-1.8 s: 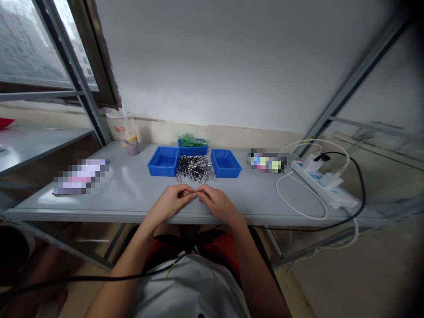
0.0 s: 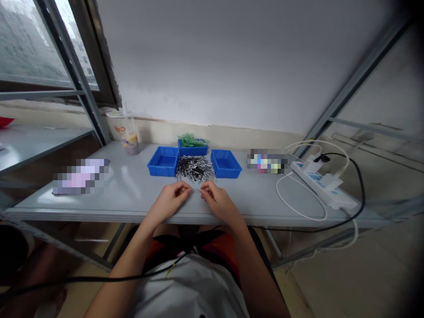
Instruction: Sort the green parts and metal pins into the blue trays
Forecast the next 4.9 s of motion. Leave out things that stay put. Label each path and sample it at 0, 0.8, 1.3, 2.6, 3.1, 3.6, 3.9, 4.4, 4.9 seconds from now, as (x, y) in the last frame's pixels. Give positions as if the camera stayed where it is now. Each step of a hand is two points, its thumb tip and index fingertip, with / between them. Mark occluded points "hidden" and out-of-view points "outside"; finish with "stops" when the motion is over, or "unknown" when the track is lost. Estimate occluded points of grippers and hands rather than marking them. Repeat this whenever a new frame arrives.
right hand: (204, 191)/(201, 192) (204, 190)/(201, 190) (203, 190)/(200, 191) (199, 200)/(196, 199) (201, 199)/(196, 199) (201, 198)/(197, 198) (201, 198)/(197, 198) (202, 194)/(198, 191) (206, 186)/(209, 170)

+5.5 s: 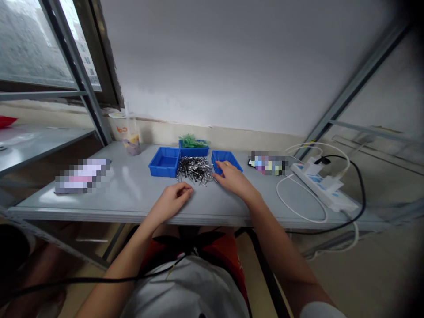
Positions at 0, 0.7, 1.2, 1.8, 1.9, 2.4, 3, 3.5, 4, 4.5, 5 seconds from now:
left hand: (193, 191)/(193, 195) (186, 184)/(184, 184) (186, 184)/(185, 184) (186, 184)/(187, 185) (186, 184)/(187, 185) (185, 183)/(188, 185) (183, 181)/(184, 182) (186, 184)/(188, 184) (187, 186)/(192, 186) (187, 185)/(193, 182) (184, 182)/(192, 177)
right hand: (214, 174)/(213, 163) (228, 160)/(230, 153) (217, 170)/(221, 167) (217, 171)/(217, 164) (217, 171)/(216, 164) (215, 169)/(212, 163) (200, 190)/(198, 189) (197, 192)/(193, 182) (195, 191)/(191, 181) (197, 185)/(192, 178) (195, 188)/(191, 180)

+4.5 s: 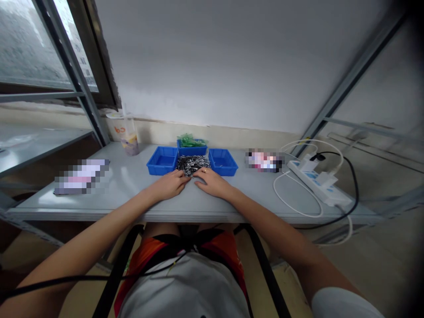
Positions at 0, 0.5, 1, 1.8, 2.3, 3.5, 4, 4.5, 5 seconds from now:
right hand: (195, 183)/(191, 177) (193, 186)/(190, 179) (195, 184)/(193, 179) (197, 181)/(195, 183) (195, 182)/(193, 184) (198, 177)/(195, 180) (196, 182)/(192, 184) stops

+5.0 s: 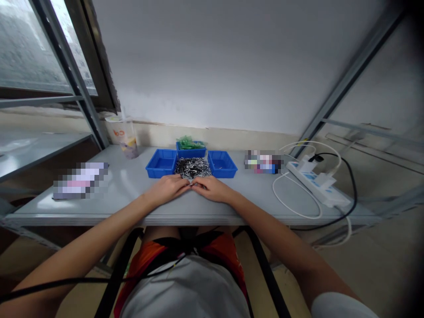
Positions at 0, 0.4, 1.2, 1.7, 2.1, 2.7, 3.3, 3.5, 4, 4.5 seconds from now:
thin metal pin: (191, 184) (190, 186) (189, 188) (189, 184) (191, 188) (186, 190) (186, 190) (186, 190) (188, 190) (186, 194)
left hand: (189, 188)/(187, 187) (189, 189)/(186, 189) (187, 189)/(183, 191) (182, 184)/(182, 186) (178, 190)/(179, 186) (183, 190)/(184, 192) (185, 194)/(189, 194) stops
right hand: (193, 188)/(192, 189) (193, 188)/(195, 192) (192, 190)/(194, 194) (194, 189)/(194, 193) (196, 191)/(195, 195) (187, 194)/(187, 199) (192, 191)/(189, 195) (191, 192)/(188, 195) (192, 191)/(190, 195) (188, 196)/(185, 198)

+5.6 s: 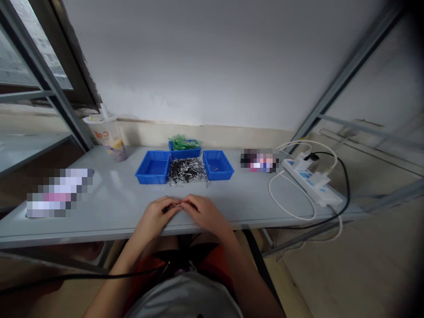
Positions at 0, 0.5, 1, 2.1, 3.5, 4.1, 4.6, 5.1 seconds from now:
left hand: (181, 207)/(183, 205) (176, 201)/(177, 203) (176, 202)/(176, 203) (179, 206)/(182, 203) (174, 201)/(175, 199) (175, 203)/(177, 200) (178, 204)/(180, 202) (174, 199)/(175, 204)
right hand: (184, 205)/(182, 208) (190, 197)/(187, 201) (191, 197)/(188, 200) (186, 202)/(184, 206) (185, 206)/(181, 207) (184, 206)/(181, 207) (185, 203)/(182, 204) (189, 199)/(186, 201)

